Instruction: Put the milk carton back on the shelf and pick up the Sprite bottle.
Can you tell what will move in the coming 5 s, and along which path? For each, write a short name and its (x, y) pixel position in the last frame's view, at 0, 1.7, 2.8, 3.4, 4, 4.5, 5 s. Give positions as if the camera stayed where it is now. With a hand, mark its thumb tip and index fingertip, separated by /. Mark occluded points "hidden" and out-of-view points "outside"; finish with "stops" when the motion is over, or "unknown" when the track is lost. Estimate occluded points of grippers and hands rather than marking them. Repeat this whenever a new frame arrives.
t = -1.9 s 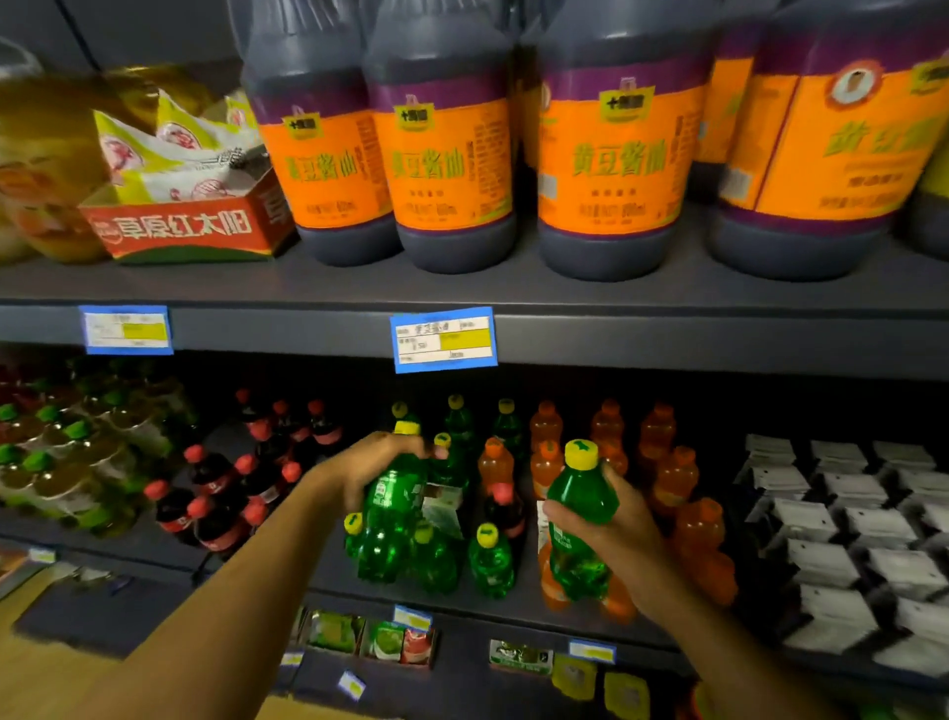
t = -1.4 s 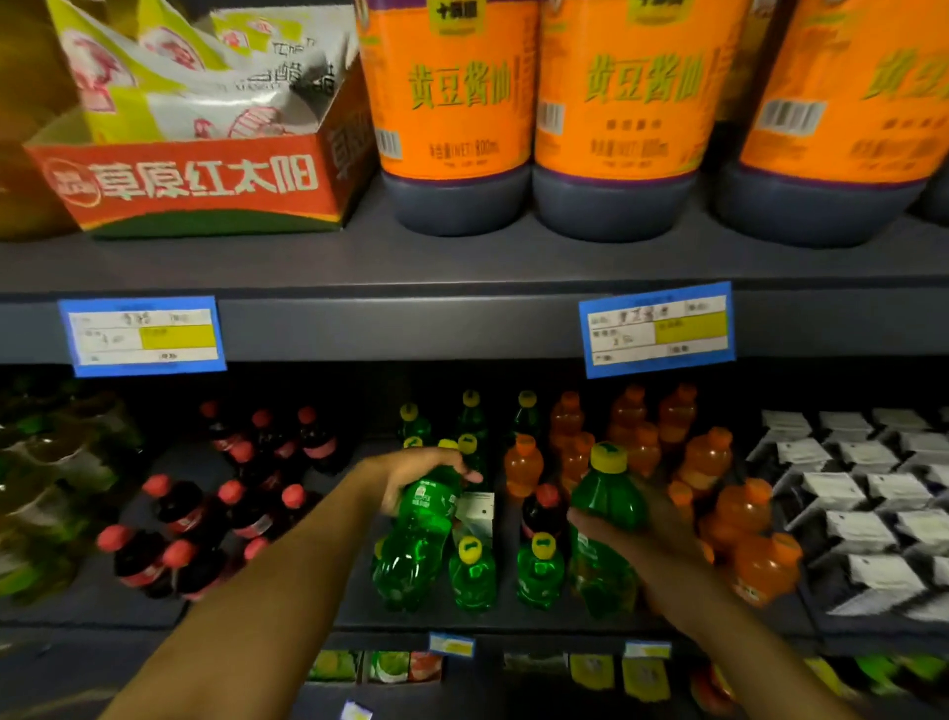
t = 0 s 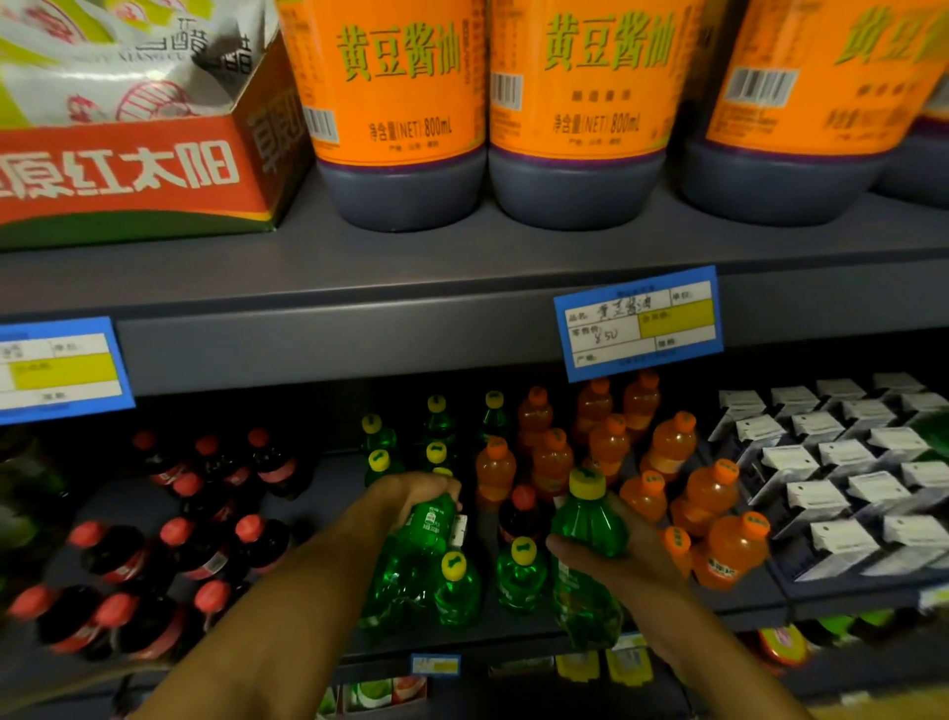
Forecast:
green Sprite bottle with yellow cap: (411, 557) (229, 542) (296, 534) (465, 537) (783, 536) outside outside
green Sprite bottle with yellow cap: (587, 557) (449, 517) stops
white and blue milk carton: (458, 530) (343, 467) (403, 468) (583, 472) (925, 505) outside outside
left hand: (455, 502)/(457, 511) (297, 448)/(302, 460) (375, 452)/(374, 466) (484, 426)/(501, 424) (800, 424)/(804, 434) outside outside
right hand: (550, 546)/(557, 490) (420, 522)/(451, 478) (389, 495)/(389, 438) (581, 474)/(576, 432) outside/(899, 440) outside outside

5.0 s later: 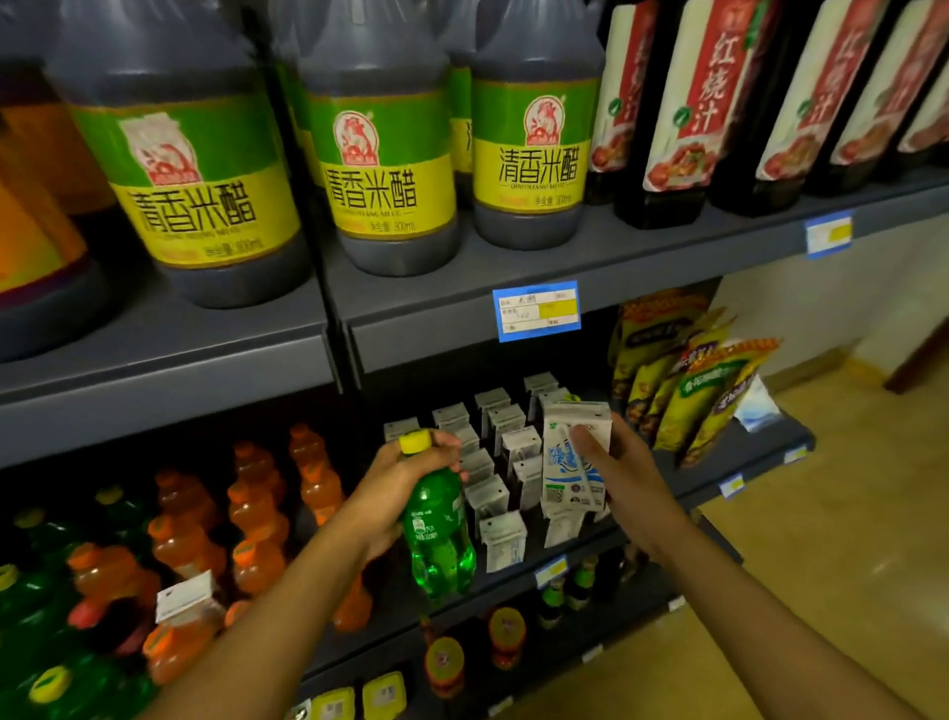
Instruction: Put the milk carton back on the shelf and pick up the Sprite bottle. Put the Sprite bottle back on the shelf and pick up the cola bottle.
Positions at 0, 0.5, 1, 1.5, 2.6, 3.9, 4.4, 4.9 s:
green Sprite bottle with yellow cap: (436, 520) (556, 497) (619, 468) (613, 456) (615, 409) (614, 420) (624, 442) (393, 582)
white and blue milk carton: (575, 459) (638, 412) (663, 401) (667, 401) (601, 429) (584, 461) (591, 455) (591, 455)
cola bottle with red cap: (586, 452) (586, 452) hidden hidden (608, 377) (613, 393) (591, 406) (486, 502)
left hand: (458, 455)/(461, 447) (556, 441)/(572, 430) (610, 422)/(605, 409) (602, 417)/(599, 414) (591, 351)/(594, 338) (592, 363)/(599, 350) (601, 374)/(612, 357) (374, 486)/(382, 472)
right hand: (575, 434)/(565, 411) (650, 392)/(637, 377) (686, 375)/(661, 368) (684, 377)/(669, 368) (616, 426)/(610, 402) (601, 441)/(598, 425) (563, 447)/(555, 400) (471, 543)/(446, 469)

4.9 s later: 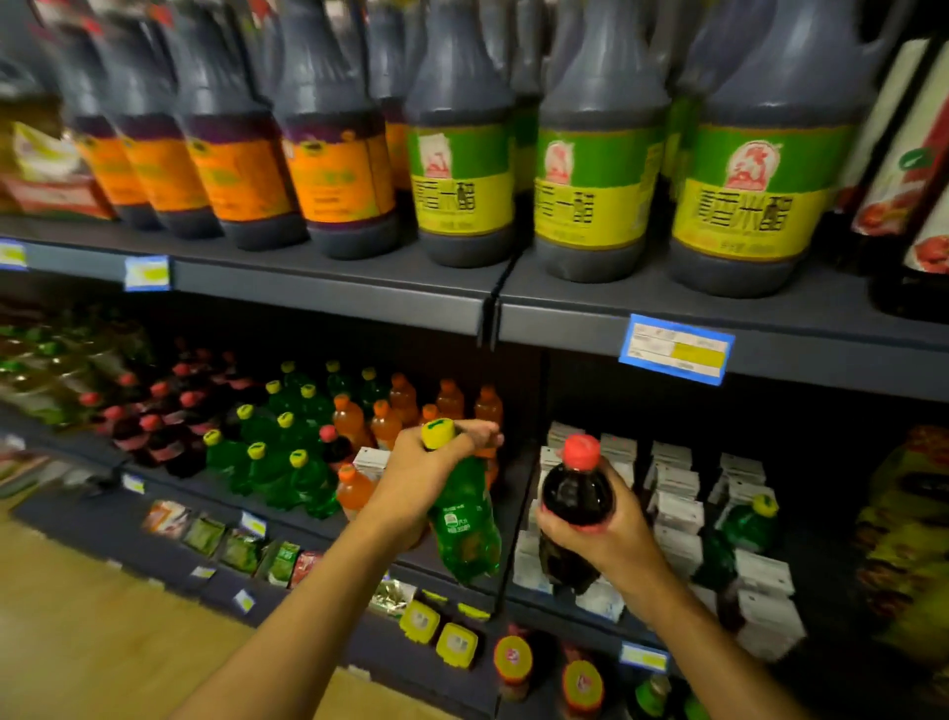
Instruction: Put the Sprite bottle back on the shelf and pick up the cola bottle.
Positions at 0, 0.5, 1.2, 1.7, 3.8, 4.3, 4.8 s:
green Sprite bottle with yellow cap: (461, 508) (249, 496) (185, 458) (107, 439) (177, 391) (204, 378) (279, 392)
cola bottle with red cap: (574, 512) (369, 488) (292, 431) (214, 426) hidden hidden (295, 396)
cola bottle with red cap: (337, 448) (337, 448) (337, 448) (337, 448) (337, 448) (337, 448) (374, 438)
left hand: (484, 434)/(495, 428) (268, 434)/(272, 419) (198, 405)/(204, 394) (119, 388)/(135, 383) (179, 340)/(181, 347) (193, 348)/(214, 343) (289, 374)/(298, 365)
right hand: (535, 528)/(554, 463) (328, 505)/(369, 440) (256, 442)/(295, 385) (184, 436)/(205, 403) unknown

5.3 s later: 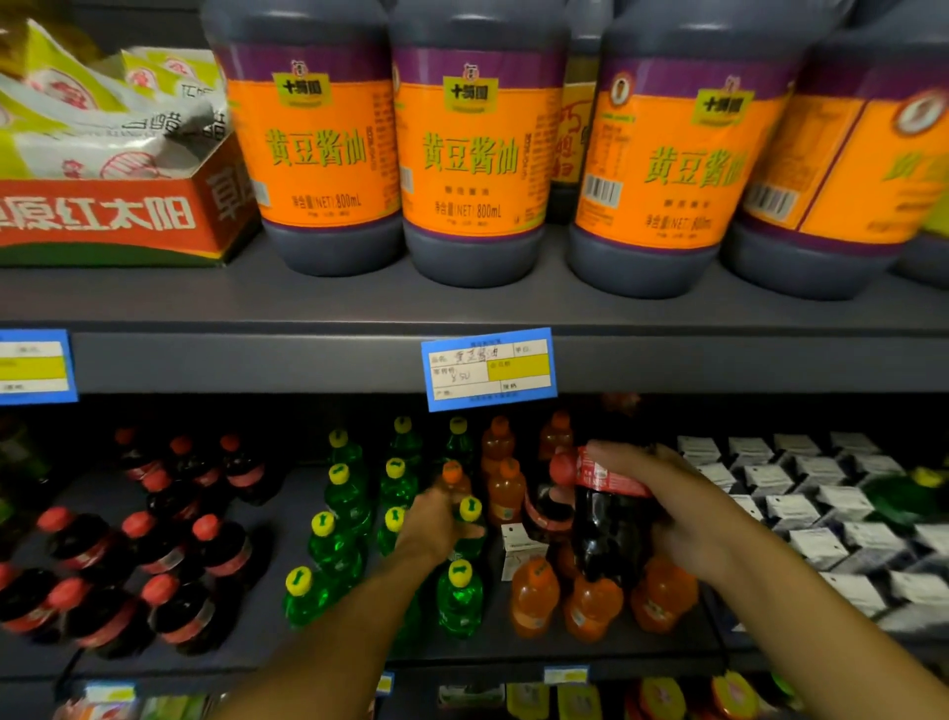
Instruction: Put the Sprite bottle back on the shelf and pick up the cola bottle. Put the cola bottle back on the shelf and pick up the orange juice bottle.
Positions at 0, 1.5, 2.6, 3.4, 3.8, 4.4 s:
cola bottle with red cap: (611, 505) (587, 505) (224, 464) (226, 490) (239, 501) (233, 498)
cola bottle with red cap: (553, 497) (451, 506) outside outside outside outside
left hand: (481, 532)/(472, 501) (472, 477)/(455, 445) outside outside outside outside
right hand: (595, 462)/(579, 447) (553, 496)/(529, 450) (193, 436)/(251, 413) (196, 483)/(243, 460) (215, 497)/(261, 478) outside

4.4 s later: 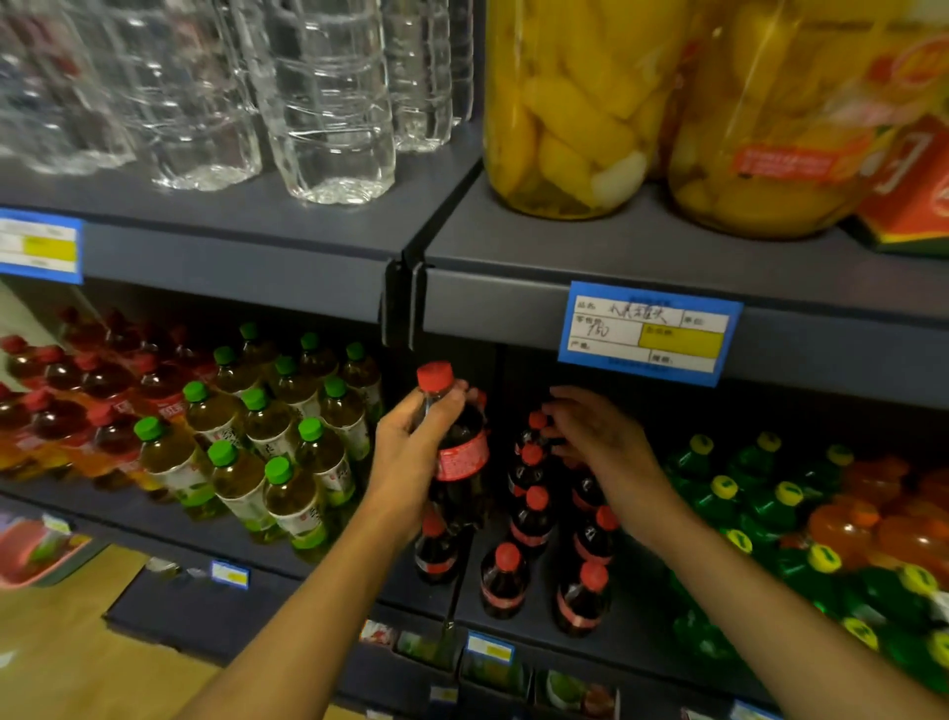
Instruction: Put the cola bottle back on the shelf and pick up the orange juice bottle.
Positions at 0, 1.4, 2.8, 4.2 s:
left hand: (467, 392)/(474, 384) (288, 467)/(307, 447) (652, 459)/(675, 439) (921, 521)/(915, 509)
right hand: (550, 415)/(547, 393) (449, 455)/(476, 433) (792, 521)/(782, 507) outside

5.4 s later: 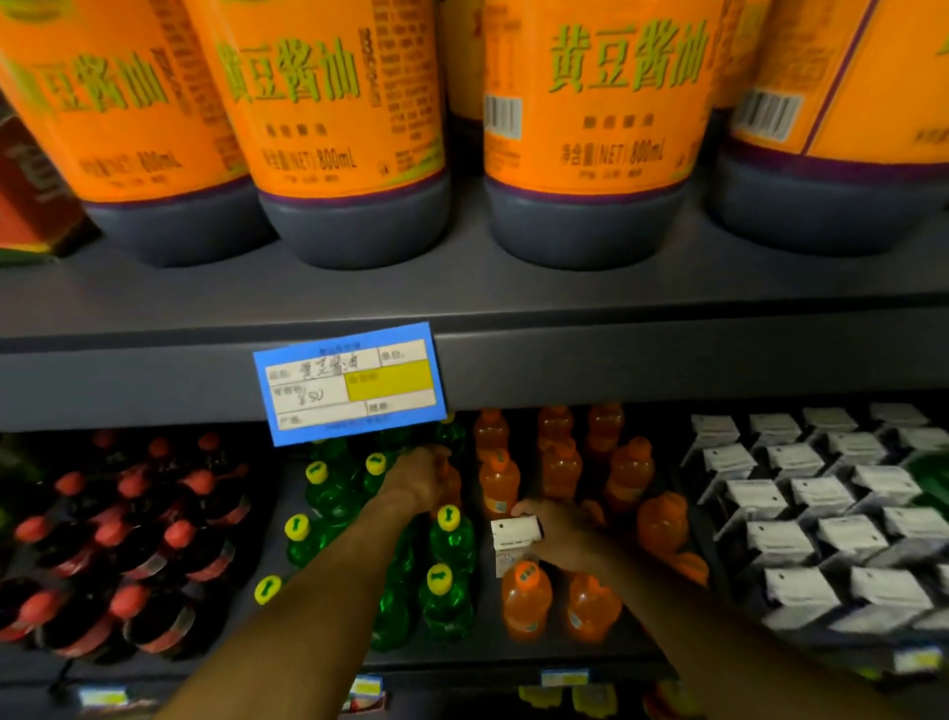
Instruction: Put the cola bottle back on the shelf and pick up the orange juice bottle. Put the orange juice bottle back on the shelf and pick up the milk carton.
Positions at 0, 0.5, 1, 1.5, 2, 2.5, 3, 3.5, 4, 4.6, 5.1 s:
orange juice bottle: (445, 478) (443, 461) (442, 442) (480, 476) (503, 479) (530, 495) (528, 532) (536, 534) (530, 526) stops
white and blue milk carton: hidden hidden (527, 483) (666, 486) (732, 543) (761, 536) (753, 539) (758, 546) (896, 589) outside outside

